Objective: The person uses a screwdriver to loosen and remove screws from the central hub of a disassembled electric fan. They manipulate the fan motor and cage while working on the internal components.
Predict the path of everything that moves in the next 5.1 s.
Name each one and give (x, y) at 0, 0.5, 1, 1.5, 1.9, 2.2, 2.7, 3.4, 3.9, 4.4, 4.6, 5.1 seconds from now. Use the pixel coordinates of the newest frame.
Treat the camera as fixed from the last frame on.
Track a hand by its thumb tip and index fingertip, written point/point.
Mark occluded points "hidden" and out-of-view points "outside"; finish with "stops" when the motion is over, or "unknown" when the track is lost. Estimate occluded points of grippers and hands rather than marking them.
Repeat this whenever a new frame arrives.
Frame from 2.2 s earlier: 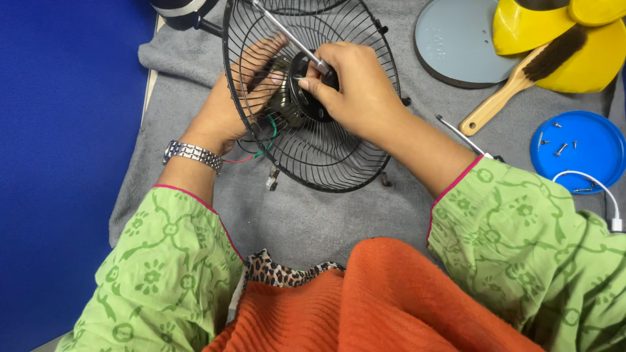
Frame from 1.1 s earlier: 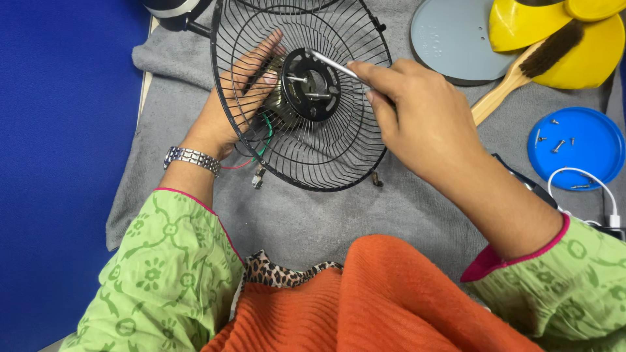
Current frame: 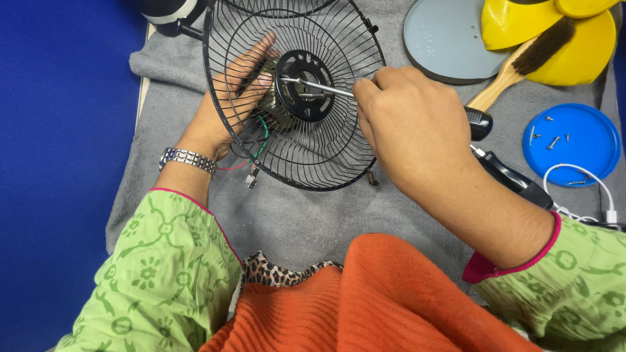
black-handled screwdriver: (377, 101) (368, 125) (394, 89) (371, 129) (362, 140) (371, 110) (377, 112) (370, 136) (375, 129) (376, 129) (377, 126) (377, 123)
right hand: (363, 106)/(363, 94) (349, 112)/(347, 131) (374, 94)/(375, 88) (348, 110)/(333, 127) (350, 111)/(324, 129) (361, 109)/(345, 101) (370, 126)/(375, 130) (371, 125)/(335, 106) (374, 123)/(335, 100) (374, 125)/(335, 100) (383, 115)/(344, 122) (369, 126)/(336, 117)

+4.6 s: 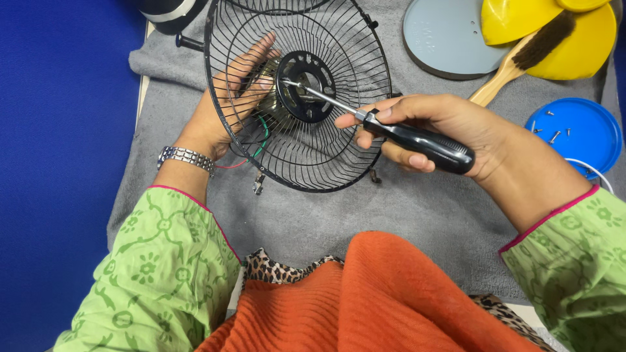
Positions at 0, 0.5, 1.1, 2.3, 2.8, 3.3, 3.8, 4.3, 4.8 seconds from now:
black-handled screwdriver: (379, 125) (379, 122) (379, 109) (377, 127) (384, 113) (371, 85) (317, 64) (319, 64) (323, 67)
right hand: (385, 113)/(345, 121) (371, 124)/(338, 116) (391, 123)/(368, 88) (365, 143)/(385, 124) (376, 117)/(365, 128) (342, 101)/(351, 99) (295, 83)/(316, 85) (296, 80)/(311, 89) (295, 87)/(312, 88)

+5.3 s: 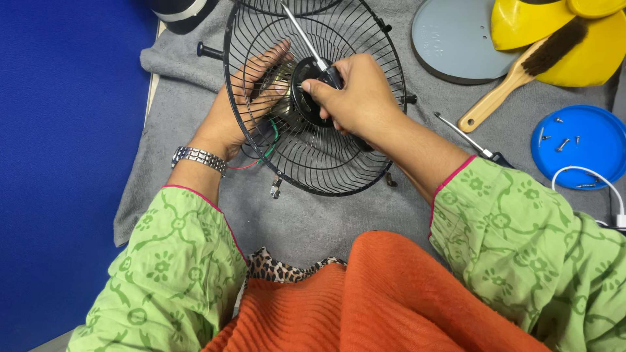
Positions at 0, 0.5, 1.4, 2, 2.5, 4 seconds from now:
black-handled screwdriver: (330, 75) (330, 72) (326, 82) (335, 82) (329, 80) (324, 168)
left hand: (288, 92)/(287, 49) (288, 90)/(287, 47) (288, 90)/(289, 49) (290, 93)/(291, 53) (290, 92)/(290, 55) (286, 99)/(282, 69)
right hand: (307, 86)/(323, 98) (305, 85)/(316, 87) (309, 90)/(326, 93) (311, 90)/(322, 104) (309, 91)/(316, 103) (324, 179)/(327, 166)

